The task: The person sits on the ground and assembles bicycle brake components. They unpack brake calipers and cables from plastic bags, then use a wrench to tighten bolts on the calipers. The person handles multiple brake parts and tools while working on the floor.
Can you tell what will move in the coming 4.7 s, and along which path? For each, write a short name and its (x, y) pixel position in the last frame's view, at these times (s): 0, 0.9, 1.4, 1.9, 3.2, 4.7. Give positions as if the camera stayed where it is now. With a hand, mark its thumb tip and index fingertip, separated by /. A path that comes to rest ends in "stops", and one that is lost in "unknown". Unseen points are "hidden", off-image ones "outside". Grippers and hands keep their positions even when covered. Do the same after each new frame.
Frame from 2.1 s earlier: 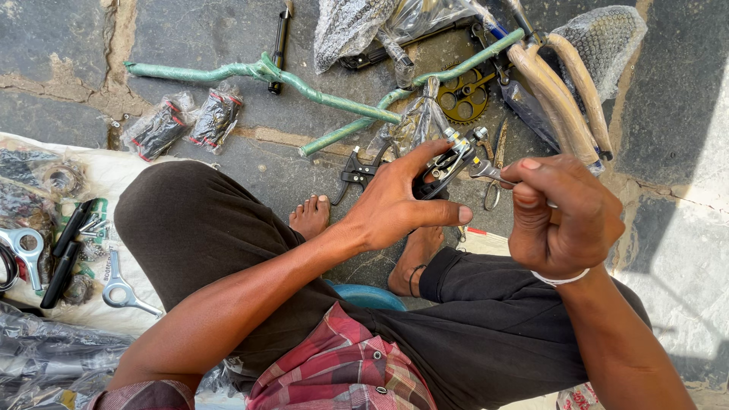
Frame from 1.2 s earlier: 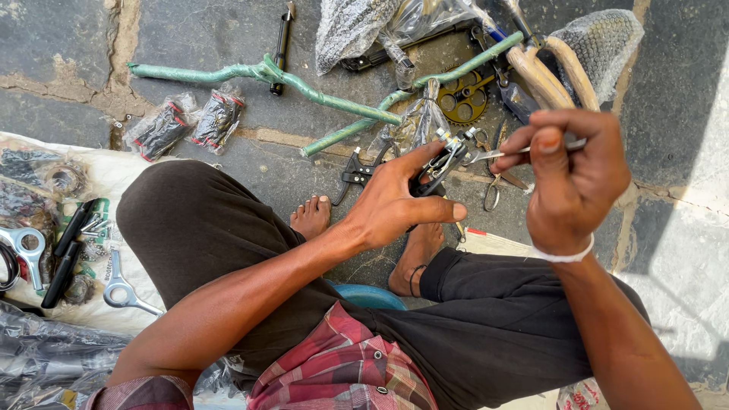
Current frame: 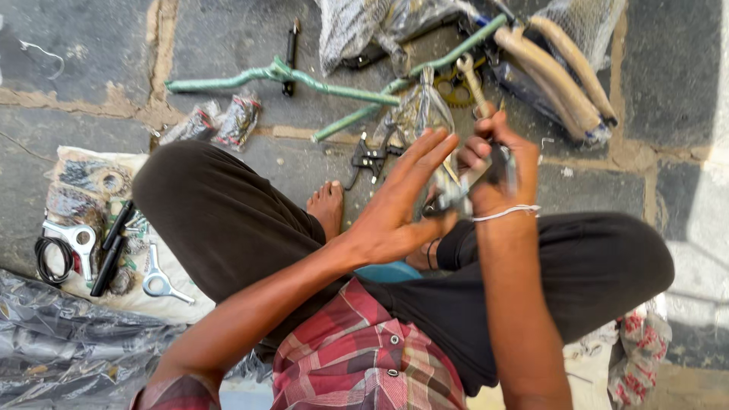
black brake caliper: (473, 182) (390, 217) (400, 234) (392, 234) (391, 242) (385, 294)
small steel wrench: (476, 89) (428, 222) (418, 245) (441, 244) hidden (412, 288)
left hand: (445, 220)/(441, 149) (397, 238)/(396, 193) (399, 239)/(397, 200) (392, 255)/(396, 211) (393, 258)/(394, 234) (381, 270)/(392, 271)
right hand: (506, 107)/(490, 106) (452, 234)/(445, 224) (428, 253)/(416, 251) (448, 256)/(440, 247) (409, 249)/(393, 226) (401, 292)/(403, 278)

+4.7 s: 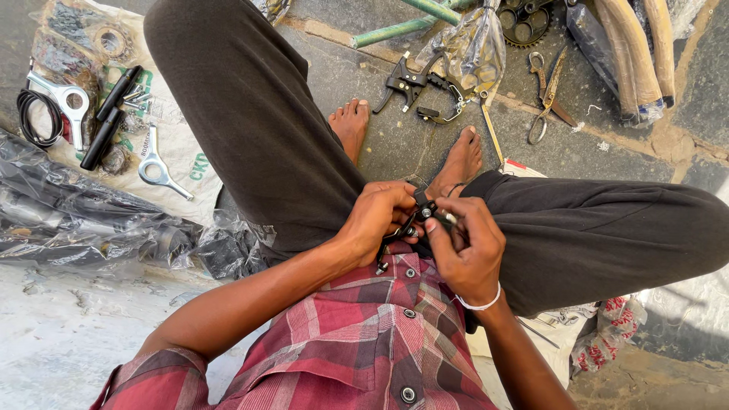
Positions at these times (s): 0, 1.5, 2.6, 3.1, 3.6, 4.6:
small steel wrench: (447, 219) (446, 216) (439, 211) (463, 213) (462, 208) (441, 222)
left hand: (410, 197)/(421, 201) (421, 179)/(434, 206) (426, 181)/(436, 213) (419, 178)/(432, 205) stops
right hand: (433, 221)/(440, 206) (424, 215)/(440, 210) (439, 221)/(438, 195) (491, 213)/(485, 207) (483, 207)/(478, 199) (457, 232)/(453, 229)

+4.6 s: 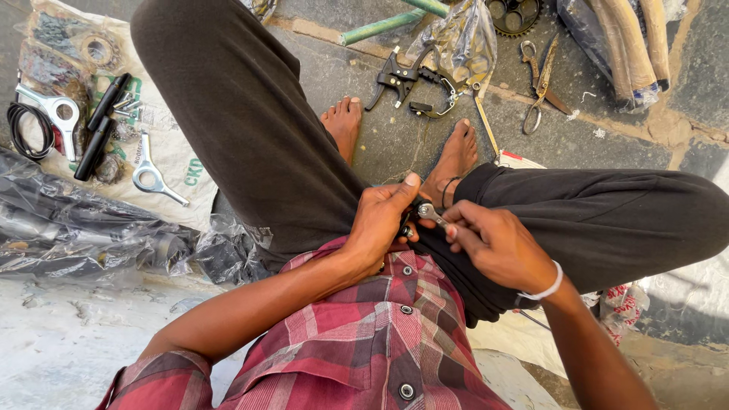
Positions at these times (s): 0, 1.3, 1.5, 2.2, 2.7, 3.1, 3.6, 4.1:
black brake caliper: (412, 216) (411, 213) (413, 214) (404, 210) (412, 213) (407, 211) (412, 215) (420, 197)
small steel wrench: (436, 218) (446, 212) (444, 207) (423, 208) (445, 202) (421, 205) (473, 190) (444, 198)
left hand: (412, 176)/(427, 202) (408, 175)/(424, 201) (412, 177)/(426, 202) (398, 175)/(419, 190) (415, 176)/(430, 200) (402, 177)/(406, 167) (378, 137)/(403, 155) (416, 166)/(424, 162)
right hand: (452, 227)/(448, 224) (451, 222)/(452, 225) (457, 210)/(463, 203) (426, 215)/(427, 226) (445, 209)/(455, 191) (425, 206)/(433, 216) (453, 206)/(439, 212) (429, 213)/(421, 219)

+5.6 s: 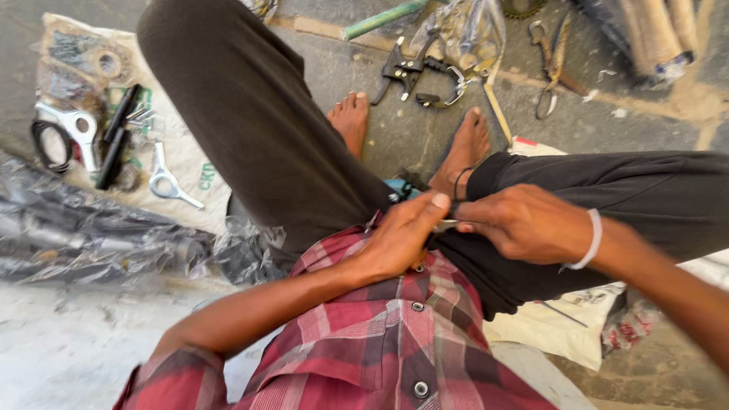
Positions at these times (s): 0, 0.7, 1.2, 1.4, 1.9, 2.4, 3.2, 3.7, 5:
black brake caliper: (408, 196) (423, 212) (428, 211) (430, 206) (434, 207) (426, 208) (429, 219) (435, 195) (442, 207)
small steel wrench: (452, 224) (447, 193) (450, 192) (448, 194) (456, 187) (455, 188) (474, 203) (516, 170) (470, 200)
left hand: (442, 200)/(450, 215) (413, 153)/(445, 195) (414, 155)/(444, 180) (416, 149)/(444, 174) (422, 170)/(430, 187) (409, 181)/(426, 207) (419, 215)/(438, 203) (421, 151)/(436, 177) (434, 161)/(444, 187)
right hand: (466, 224)/(454, 215) (439, 210)/(447, 188) (441, 200)/(453, 190) (446, 200)/(457, 191) (457, 197)/(449, 195) (451, 204)/(438, 201) (463, 217)/(449, 206) (491, 184)/(490, 175) (458, 203)/(466, 192)

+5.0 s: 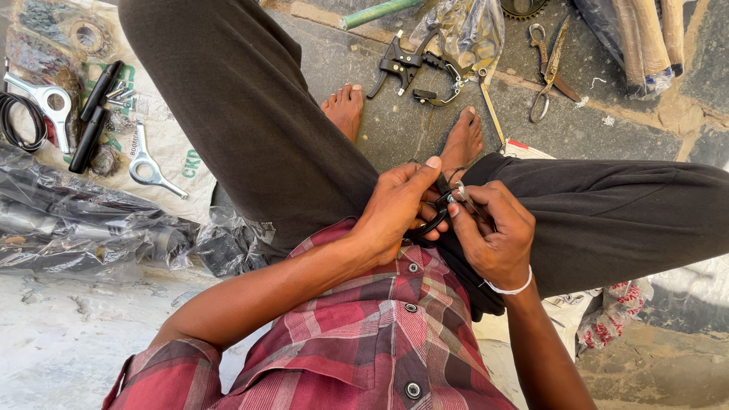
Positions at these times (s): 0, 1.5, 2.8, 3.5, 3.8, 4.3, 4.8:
black brake caliper: (437, 207) (459, 214) (443, 208) (451, 213) stops
left hand: (433, 161)/(441, 187) (434, 163)/(434, 192) (431, 162)/(434, 190) (434, 168)/(435, 196) (433, 169)/(434, 196) (433, 165)/(440, 198) (444, 170)/(451, 205)
right hand: (454, 204)/(463, 194) (446, 257)/(430, 244) (462, 223)/(464, 215) (486, 208)/(485, 200) (484, 208)/(483, 200) (490, 214)/(490, 207) (473, 208)/(481, 202)

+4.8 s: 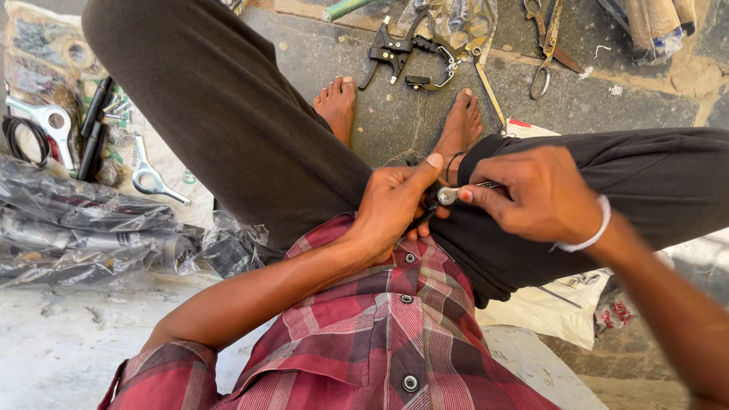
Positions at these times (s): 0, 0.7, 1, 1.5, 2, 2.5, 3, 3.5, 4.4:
black brake caliper: (429, 205) (430, 208) (429, 211) (451, 76) outside (228, 10) stops
small steel wrench: (461, 192) (458, 197) (466, 199) (556, 82) outside outside outside outside outside
black brake caliper: (435, 64) (435, 64) (435, 64) (435, 64) (435, 64) (435, 64) (455, 59) outside outside
left hand: (434, 156)/(445, 192) (442, 160)/(451, 196) (442, 167)/(448, 201) (455, 58)/(462, 104) (293, 25)/(288, 29) (397, 65)/(408, 48) (449, 94)/(454, 36) outside outside
right hand: (466, 193)/(475, 187) (464, 199)/(482, 190) (465, 210)/(484, 196) (556, 105)/(578, 106) outside outside outside outside outside

